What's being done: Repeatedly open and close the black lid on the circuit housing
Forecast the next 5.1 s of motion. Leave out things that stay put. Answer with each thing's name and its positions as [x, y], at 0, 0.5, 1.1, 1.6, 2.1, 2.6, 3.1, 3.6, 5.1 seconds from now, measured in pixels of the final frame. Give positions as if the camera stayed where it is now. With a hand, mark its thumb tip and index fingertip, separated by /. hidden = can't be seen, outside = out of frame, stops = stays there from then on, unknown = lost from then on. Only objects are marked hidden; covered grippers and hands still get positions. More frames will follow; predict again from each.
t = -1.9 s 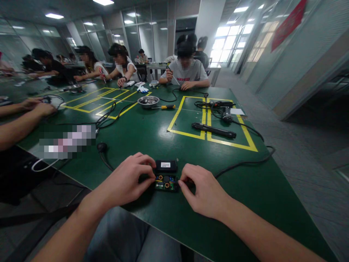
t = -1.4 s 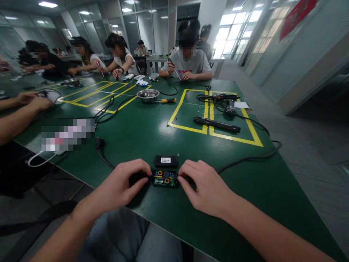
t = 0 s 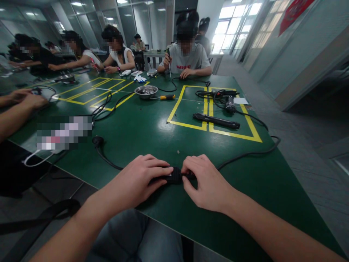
black lid with white label: [168, 174] [168, 173] [168, 171] [169, 169] [169, 170] [170, 172] [169, 172] [164, 154] [163, 155]
black circuit housing with cable: [168, 180] [168, 180] [169, 178] [169, 175] [168, 176] [169, 178] [168, 179] [166, 173] [168, 179]
left hand: [167, 179]/[177, 175] [167, 180]/[175, 173] [168, 179]/[175, 170] [167, 177]/[173, 164] [170, 178]/[172, 168] [170, 179]/[176, 167] [166, 180]/[175, 172] [161, 160]/[163, 158] [164, 161]/[173, 154]
right hand: [185, 178]/[186, 180] [176, 184]/[172, 170] [174, 182]/[171, 167] [172, 176]/[170, 163] [174, 174]/[172, 167] [174, 179]/[172, 167] [177, 181]/[172, 168] [176, 180]/[174, 168] [188, 180]/[188, 180]

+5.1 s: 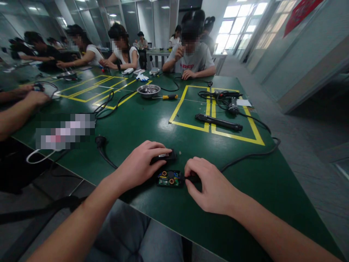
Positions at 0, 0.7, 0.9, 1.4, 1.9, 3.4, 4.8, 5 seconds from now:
black lid with white label: [165, 156] [173, 176] [172, 176] [171, 175] [171, 175] [172, 176] [167, 158] [167, 158]
left hand: [165, 162]/[174, 155] [168, 182]/[178, 176] [168, 182]/[178, 176] [168, 183]/[179, 171] [168, 183]/[179, 172] [168, 182]/[178, 173] [150, 175]/[155, 178] [149, 173]/[154, 179]
right hand: [189, 181]/[189, 181] [188, 181]/[189, 181] [188, 180]/[187, 179] [177, 185]/[177, 175] [177, 184]/[176, 175] [177, 185]/[175, 175] [187, 177]/[186, 179] [186, 177]/[186, 179]

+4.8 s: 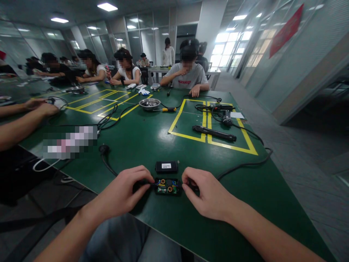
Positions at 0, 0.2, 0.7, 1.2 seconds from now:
black lid with white label: [166, 167] [166, 167] [166, 164] [170, 185]
left hand: [150, 183]/[155, 187] [149, 182]/[154, 188] [164, 170]/[173, 160] [165, 190]/[178, 182]
right hand: [186, 186]/[185, 188] [185, 187]/[185, 188] [186, 190]/[186, 189] [189, 193]/[187, 189]

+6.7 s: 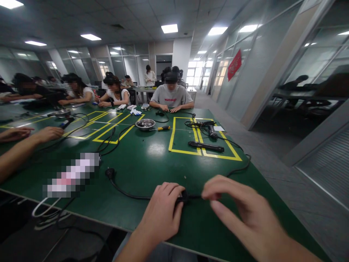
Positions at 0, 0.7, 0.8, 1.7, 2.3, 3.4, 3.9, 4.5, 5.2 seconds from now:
left hand: [179, 203]/[187, 194] [176, 209]/[182, 201] [176, 209]/[181, 201] [177, 202]/[183, 195] [178, 202]/[183, 196] [178, 207]/[185, 196] [180, 207]/[188, 197] [182, 207]/[187, 199] [179, 205]/[185, 197]

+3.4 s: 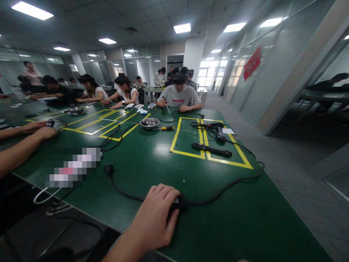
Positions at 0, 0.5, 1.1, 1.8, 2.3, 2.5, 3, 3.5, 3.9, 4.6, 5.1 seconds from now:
left hand: [174, 211]/[182, 201] [175, 212]/[185, 202] [178, 213]/[184, 204] [175, 210]/[182, 202] [175, 210]/[182, 201] [176, 209]/[182, 200] [176, 209]/[182, 202] [177, 207]/[182, 201] [177, 208]/[181, 202] [177, 208]/[181, 202] [175, 204]/[179, 198]

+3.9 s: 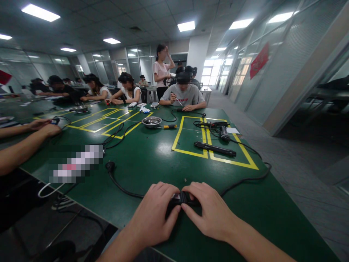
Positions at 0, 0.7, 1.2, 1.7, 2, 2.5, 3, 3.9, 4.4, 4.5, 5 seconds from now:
black lid with white label: [177, 197] [177, 197] [177, 195] [161, 178] [160, 178] [160, 178] [162, 178] [174, 202] stops
left hand: [177, 207]/[182, 201] [177, 207]/[181, 201] [175, 203]/[180, 197] [158, 186]/[161, 184] [162, 209]/[167, 197] [158, 204]/[161, 201] [161, 187]/[166, 186] [175, 213]/[183, 198] stops
right hand: [185, 204]/[182, 200] [185, 205]/[182, 199] [185, 204]/[183, 197] [186, 213]/[180, 200] [185, 213]/[178, 199] [187, 209]/[182, 200] [192, 204]/[192, 207] [193, 208]/[192, 206] stops

